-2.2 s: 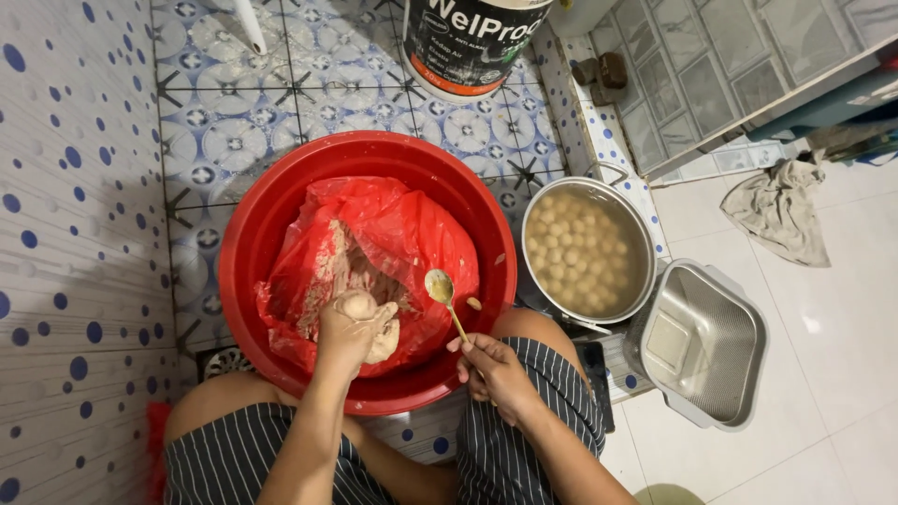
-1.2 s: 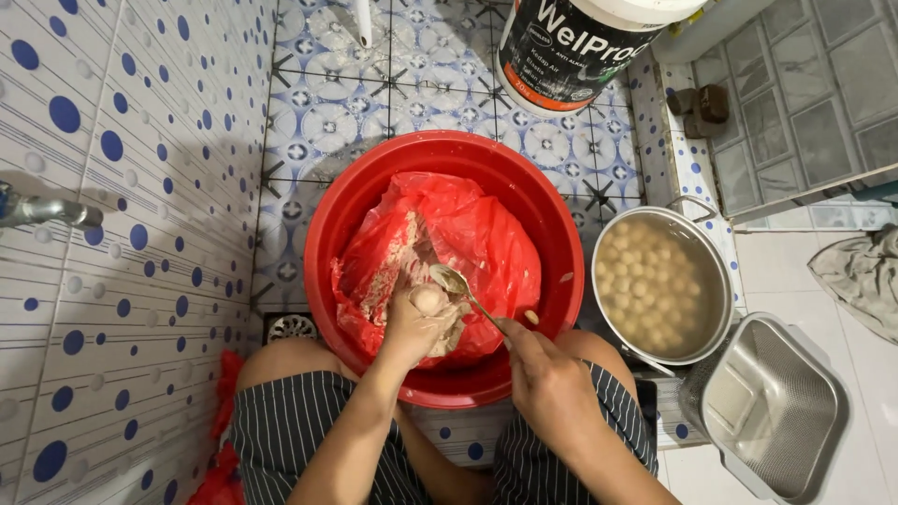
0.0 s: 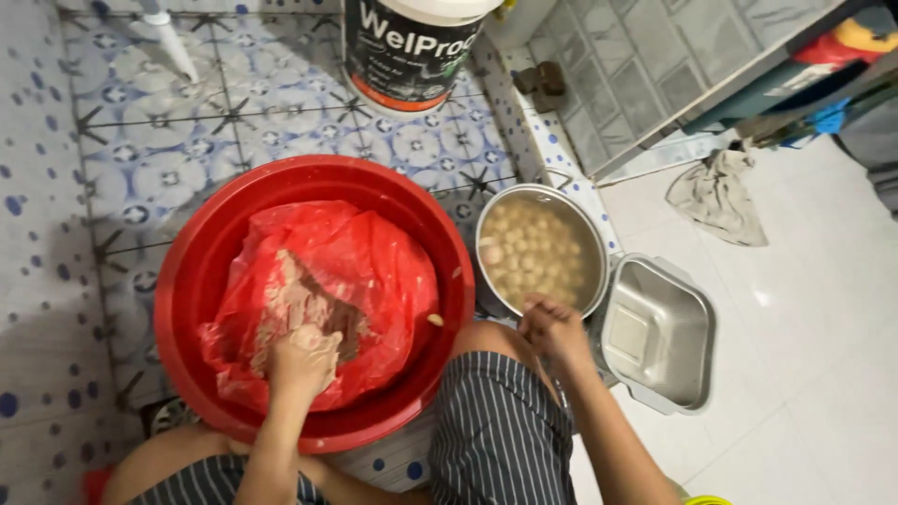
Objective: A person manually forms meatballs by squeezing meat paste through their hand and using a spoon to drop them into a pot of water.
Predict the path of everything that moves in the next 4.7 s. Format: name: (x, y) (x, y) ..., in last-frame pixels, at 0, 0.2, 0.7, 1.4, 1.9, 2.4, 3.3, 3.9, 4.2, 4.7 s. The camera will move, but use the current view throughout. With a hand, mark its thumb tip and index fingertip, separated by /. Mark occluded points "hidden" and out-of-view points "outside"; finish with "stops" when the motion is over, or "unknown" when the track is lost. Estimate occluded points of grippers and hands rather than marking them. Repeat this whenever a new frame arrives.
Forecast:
gold metal spoon: (509, 276) (568, 267) (588, 270) (368, 356) (365, 355) (382, 309) stops
meatball: (491, 254) (556, 247) hidden hidden hidden hidden hidden hidden hidden hidden
left hand: (337, 340)/(328, 351) (339, 340)/(321, 359) (338, 339)/(323, 359) (279, 318)/(292, 323) (336, 313)/(332, 311) (335, 319)/(316, 334) (337, 326)/(325, 334) (348, 330)/(329, 321) (337, 324)/(326, 339) (349, 328)/(334, 320)
right hand: (526, 315)/(520, 304) (577, 297)/(571, 285) (600, 294)/(592, 278) (398, 373)/(385, 364) (400, 371)/(384, 367) (413, 338)/(401, 330) stops

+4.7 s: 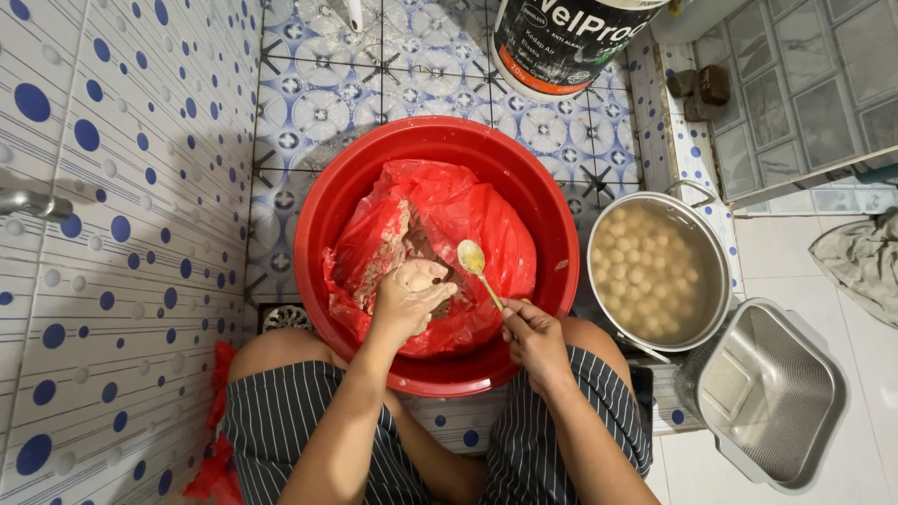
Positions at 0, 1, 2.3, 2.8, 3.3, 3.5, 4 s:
gold metal spoon: (483, 276) (467, 276) (593, 260) (675, 242) (651, 235) (523, 290) (495, 333)
handful of meat paste: (421, 286) (424, 290) (419, 285) (415, 290) (422, 292) (443, 293) (454, 293)
meatball: hidden (422, 279) (581, 233) (666, 225) hidden hidden hidden
left hand: (454, 287)/(440, 276) (456, 291)/(444, 277) (444, 277)/(432, 280) (434, 288)/(426, 297) (451, 276)/(434, 283) (487, 266)/(458, 269) (457, 260)/(461, 259)
right hand: (505, 311)/(496, 300) (504, 323)/(495, 297) (612, 295)/(600, 298) (678, 268)/(675, 263) (659, 271)/(650, 268) (553, 317)/(546, 315) (529, 353)/(513, 352)

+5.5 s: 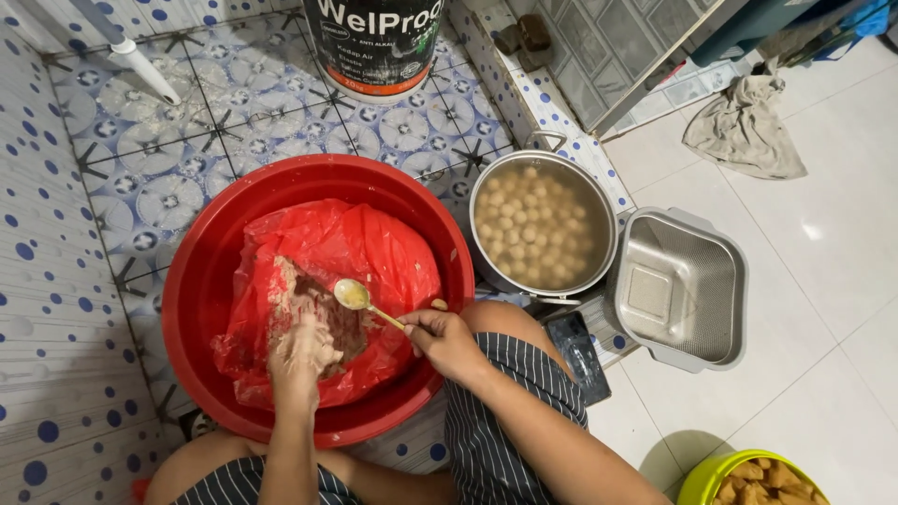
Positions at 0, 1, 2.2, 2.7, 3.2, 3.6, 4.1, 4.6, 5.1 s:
gold metal spoon: (372, 309) (371, 309) (364, 313) (362, 309) (318, 338) (314, 347) (340, 354) (541, 223) (582, 207)
handful of meat paste: (306, 348) (305, 350) (308, 347) (305, 349) (313, 359) (313, 359) (324, 353) stops
meatball: hidden hidden hidden hidden (303, 348) (299, 346) (311, 348) (524, 201) (571, 195)
left hand: (314, 319)/(323, 331) (310, 320)/(318, 333) (334, 332)/(320, 330) (321, 327)/(318, 338) (345, 339)/(330, 329) (339, 338)/(321, 328) (341, 341)/(337, 341) (340, 337)/(332, 346) (339, 342)/(322, 367)
right hand: (406, 328)/(395, 327) (408, 328)/(396, 324) (399, 334)/(391, 329) (400, 335)/(390, 326) (382, 363)/(355, 345) (370, 370)/(343, 351) (382, 369)/(368, 371) (560, 246)/(554, 243) (594, 230)/(589, 222)

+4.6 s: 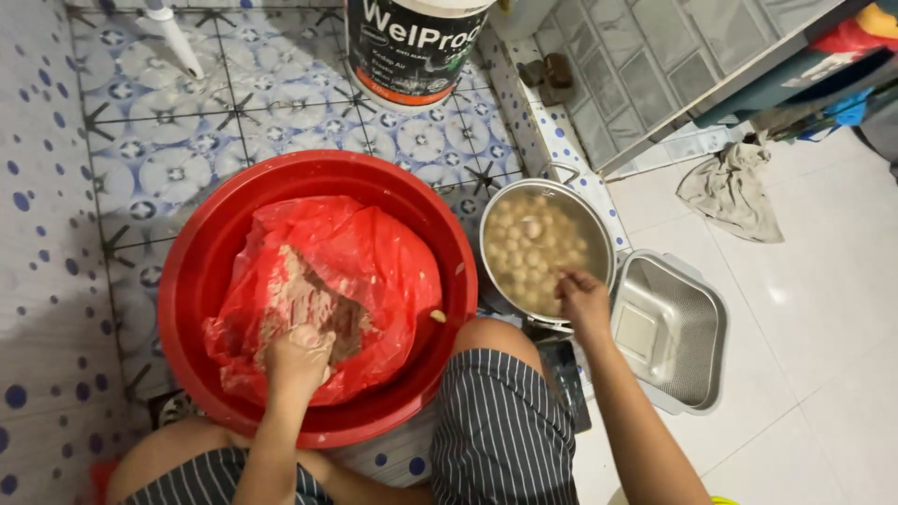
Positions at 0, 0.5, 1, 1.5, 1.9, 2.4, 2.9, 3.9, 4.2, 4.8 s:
gold metal spoon: (546, 251) (582, 241) (586, 245) (587, 228) (393, 319) (360, 368) (375, 379) (619, 317) (617, 394) (440, 446)
handful of meat paste: (309, 346) (310, 351) (306, 353) (303, 349) (295, 349) (322, 334) (287, 349) (331, 366) (335, 386) (340, 489)
meatball: (532, 227) (573, 229) hidden hidden hidden hidden hidden hidden hidden hidden
left hand: (330, 336)/(321, 344) (330, 341)/(310, 365) (327, 341)/(305, 365) (329, 331)/(300, 359) (321, 329)/(298, 341) (344, 329)/(344, 317) (291, 327)/(289, 321) (321, 325)/(342, 337) (370, 365)/(342, 389) (394, 465)/(380, 458)
right hand: (561, 276)/(556, 272) (591, 264)/(586, 257) (597, 265)/(589, 257) (582, 265)/(585, 257) (430, 343)/(416, 332) (389, 378)/(378, 374) (419, 396)/(398, 392) (647, 350)/(630, 343) (636, 442)/(627, 421) (503, 498)/(480, 463)

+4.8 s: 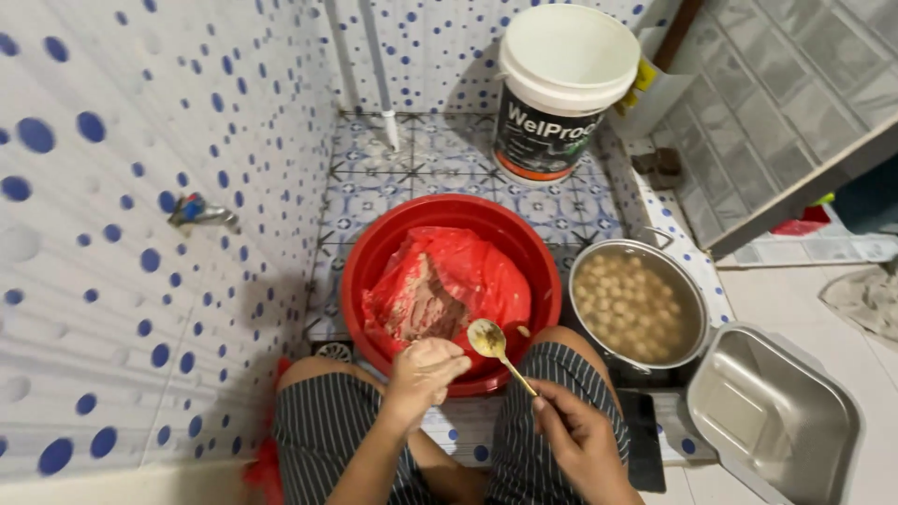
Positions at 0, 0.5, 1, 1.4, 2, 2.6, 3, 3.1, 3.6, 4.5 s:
gold metal spoon: (502, 358) (493, 352) (472, 364) (465, 362) (488, 376) (623, 323) (611, 315) (619, 304) (516, 341) (449, 368)
handful of meat paste: (432, 365) (436, 375) (444, 378) (444, 382) (439, 371) (431, 370) (428, 370) (430, 368) (448, 328) (428, 338)
meatball: hidden hidden (441, 368) (436, 365) (470, 359) (612, 309) hidden hidden hidden hidden
left hand: (469, 361)/(461, 357) (451, 357)/(453, 379) (478, 381)/(467, 371) (472, 378)/(465, 376) (459, 373)/(448, 380) (457, 374)/(434, 388) (455, 372)/(433, 384) (456, 370)/(434, 381) (477, 326)/(461, 325) (397, 299)/(430, 305)
right hand: (540, 406)/(529, 382) (530, 405)/(520, 374) (524, 414)/(504, 380) (514, 416)/(495, 377) (524, 397)/(509, 393) (642, 345)/(630, 336) (642, 342)/(624, 331) (640, 333)/(626, 325) (549, 363)/(535, 360) (510, 416)/(483, 378)

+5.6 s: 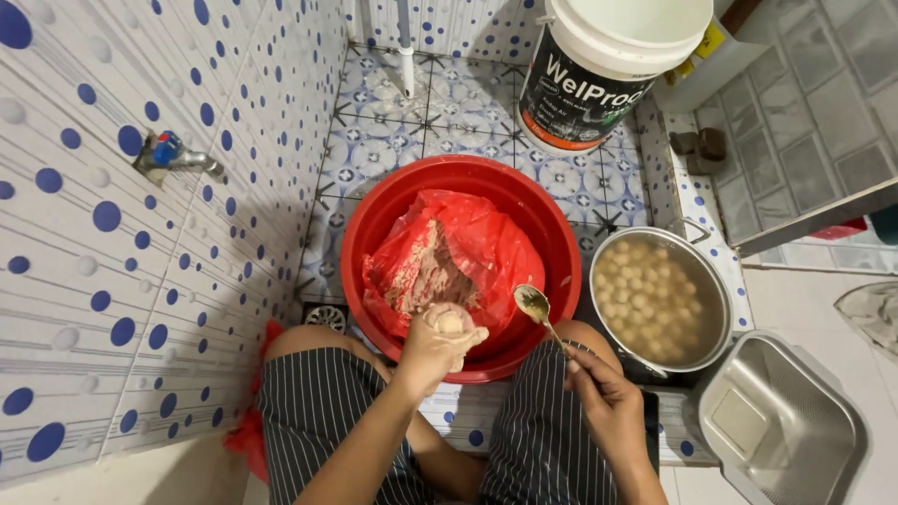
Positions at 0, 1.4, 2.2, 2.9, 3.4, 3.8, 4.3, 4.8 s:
gold metal spoon: (547, 323) (545, 317) (547, 317) (496, 316) (482, 332) (513, 330) (678, 316) (672, 295)
meatball: hidden hidden (458, 315) (457, 323) (460, 318) (498, 309) (670, 298) hidden
left hand: (485, 335)/(468, 326) (475, 309)/(472, 337) (485, 331)/(466, 332) (495, 339)/(488, 329) (476, 330)/(475, 322) (453, 331)/(446, 337) (456, 336)/(434, 346) (453, 334)/(433, 345)
right hand: (573, 367)/(568, 347) (571, 363)/(565, 343) (573, 361)/(566, 340) (541, 371)/(525, 336) (514, 371)/(497, 351) (545, 359)/(531, 352) (688, 344)/(680, 334) (680, 329)/(675, 318)

